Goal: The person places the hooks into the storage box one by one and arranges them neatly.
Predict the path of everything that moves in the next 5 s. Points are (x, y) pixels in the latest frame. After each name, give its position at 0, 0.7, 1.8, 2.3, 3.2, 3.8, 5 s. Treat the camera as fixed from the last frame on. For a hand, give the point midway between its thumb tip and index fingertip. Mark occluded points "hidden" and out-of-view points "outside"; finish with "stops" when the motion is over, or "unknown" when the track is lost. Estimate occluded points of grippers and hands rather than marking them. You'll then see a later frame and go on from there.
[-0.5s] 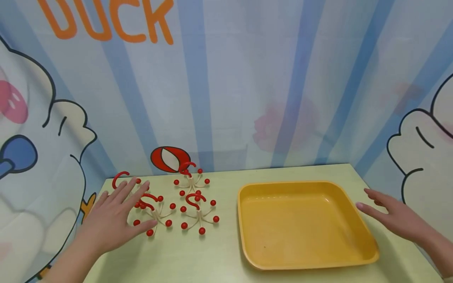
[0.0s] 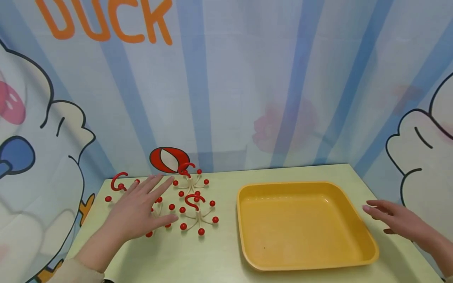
red and cream multi-prong hook: (198, 215) (198, 215) (198, 215) (198, 214) (208, 206) (236, 196) (266, 208)
left hand: (179, 192) (193, 193) (194, 193) (195, 194) (209, 184) (235, 173) (265, 186)
right hand: (355, 200) (352, 206) (348, 210) stops

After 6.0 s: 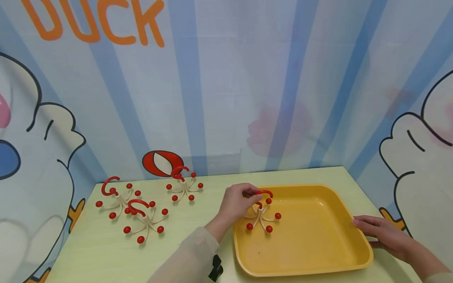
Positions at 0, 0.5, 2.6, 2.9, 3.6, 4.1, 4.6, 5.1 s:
left hand: (259, 191) (258, 191) (189, 172) (184, 169) (181, 168) (184, 169) (184, 167) (189, 163)

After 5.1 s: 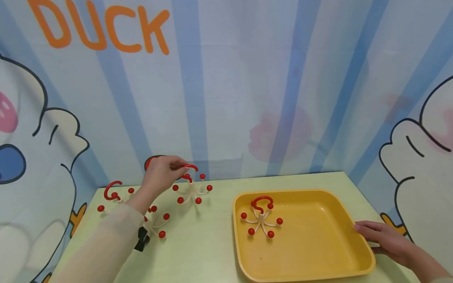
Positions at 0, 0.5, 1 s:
red and cream multi-prong hook: (192, 186) (204, 181) hidden
left hand: (191, 167) (203, 161) unknown

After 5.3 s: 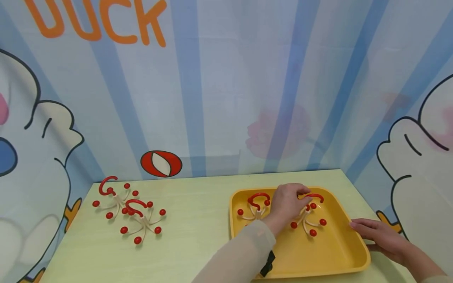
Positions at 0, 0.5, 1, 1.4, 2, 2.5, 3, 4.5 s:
left hand: (305, 192) (302, 189) (291, 190) (268, 190) (217, 189) (181, 188) (153, 187) (142, 199)

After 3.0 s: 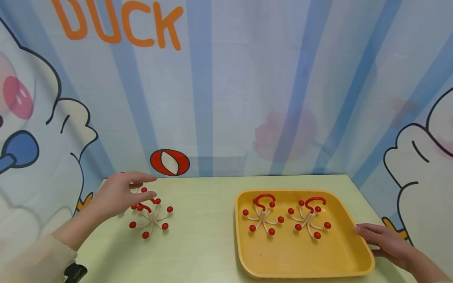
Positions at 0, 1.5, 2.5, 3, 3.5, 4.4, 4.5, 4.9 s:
red and cream multi-prong hook: (151, 216) (151, 217) (160, 216) (176, 211) (206, 210) (260, 223) (264, 225) (269, 231)
left hand: (163, 184) (151, 195) (161, 193) (175, 187) (205, 184) (260, 197) (263, 199) (268, 206)

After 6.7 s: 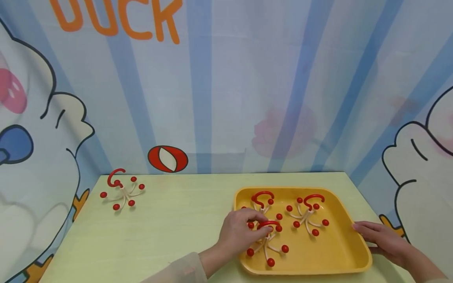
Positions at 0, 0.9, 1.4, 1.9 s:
left hand: (267, 218) (244, 202) (219, 190) (189, 183)

